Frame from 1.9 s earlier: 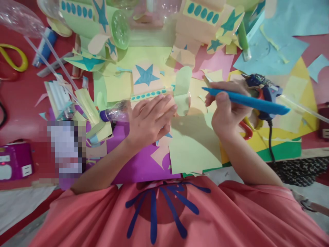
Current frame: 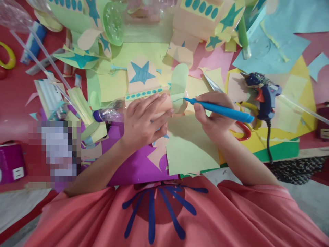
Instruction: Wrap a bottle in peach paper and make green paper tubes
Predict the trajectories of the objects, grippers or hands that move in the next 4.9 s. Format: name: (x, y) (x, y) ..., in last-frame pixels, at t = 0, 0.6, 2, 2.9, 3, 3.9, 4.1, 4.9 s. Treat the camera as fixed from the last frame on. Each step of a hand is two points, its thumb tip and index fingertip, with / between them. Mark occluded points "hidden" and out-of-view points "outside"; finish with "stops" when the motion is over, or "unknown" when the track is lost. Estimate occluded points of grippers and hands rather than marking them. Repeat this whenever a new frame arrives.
blue marker pen: (220, 110) (216, 108) (209, 115) (196, 123) (197, 123) (201, 110) (201, 112) (201, 119)
left hand: (165, 123)/(175, 113) (160, 119)/(169, 109) (160, 120)/(169, 109) (162, 119)/(168, 108) (162, 119)/(168, 108) stops
right hand: (193, 106)/(193, 104) (196, 106)/(195, 97) (191, 111)/(192, 110) (180, 119)/(180, 122) (180, 119)/(180, 122) (186, 111)/(184, 103) (185, 112)/(182, 104) (183, 117)/(181, 115)

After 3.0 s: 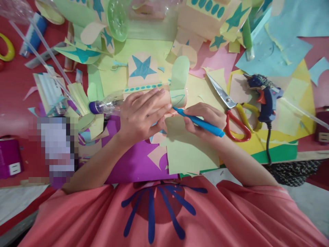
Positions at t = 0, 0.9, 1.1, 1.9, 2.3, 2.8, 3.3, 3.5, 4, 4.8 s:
blue marker pen: (199, 122) (204, 109) (205, 111) (205, 118) (201, 120) (205, 110) (205, 111) (206, 113) (212, 118) (198, 117)
right hand: (183, 118)/(183, 121) (189, 110)/(187, 101) (188, 111)/(186, 103) (185, 116)/(184, 114) (183, 118)/(183, 117) (190, 112)/(188, 103) (189, 111)/(186, 103) (190, 111)/(189, 105) (193, 112)/(195, 114) (184, 118)/(181, 111)

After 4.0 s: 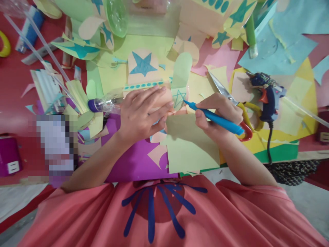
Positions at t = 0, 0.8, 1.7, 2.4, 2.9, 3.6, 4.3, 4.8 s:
blue marker pen: (214, 117) (200, 115) (212, 119) (209, 109) (209, 110) (215, 112) stops
right hand: (195, 111)/(196, 113) (185, 116)/(183, 109) (192, 113)/(194, 116) (193, 109)/(193, 102) (192, 107)/(190, 104) (195, 109)/(195, 103) (195, 107)/(193, 105) (195, 108)/(193, 106)

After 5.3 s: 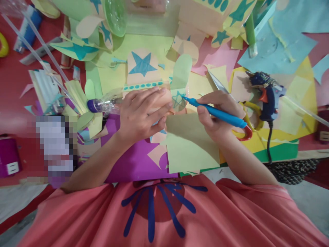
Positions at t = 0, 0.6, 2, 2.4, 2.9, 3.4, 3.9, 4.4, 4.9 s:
blue marker pen: (215, 112) (218, 111) (209, 112) (209, 112) (210, 112) (209, 115) (210, 115) (211, 115) (212, 113)
right hand: (196, 107)/(194, 105) (197, 105)/(197, 103) (191, 110)/(191, 106) (191, 111)/(190, 107) (193, 109)/(191, 107) (190, 113)/(187, 112) (190, 112)/(188, 111) (191, 112)/(191, 110) (193, 109)/(191, 107)

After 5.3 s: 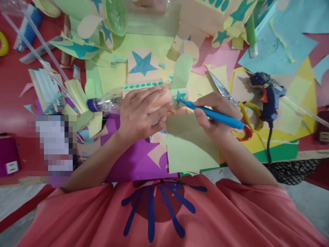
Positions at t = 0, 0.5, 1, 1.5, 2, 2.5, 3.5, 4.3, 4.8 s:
blue marker pen: (213, 114) (212, 115) (214, 114) (209, 115) (205, 116) (207, 115) (205, 117) (201, 113) (202, 112)
right hand: (192, 110)/(192, 107) (192, 111)/(190, 110) (192, 110)/(191, 109) (191, 112)/(190, 109) (187, 113)/(187, 112) (188, 112)/(188, 111) (187, 113)/(186, 113) (185, 114)/(183, 105) (186, 113)/(184, 105)

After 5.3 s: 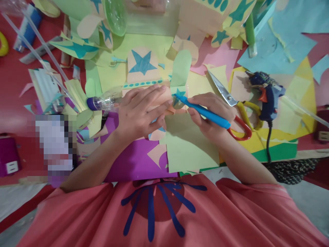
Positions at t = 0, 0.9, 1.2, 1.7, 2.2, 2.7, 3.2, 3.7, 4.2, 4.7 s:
blue marker pen: (203, 111) (203, 113) (204, 113) (211, 113) stops
right hand: (186, 113)/(184, 105) (186, 112)/(185, 107) (187, 112)/(186, 108) (193, 110)/(190, 108) (191, 110)/(189, 111) (191, 111)/(190, 110) (191, 110)/(190, 111) stops

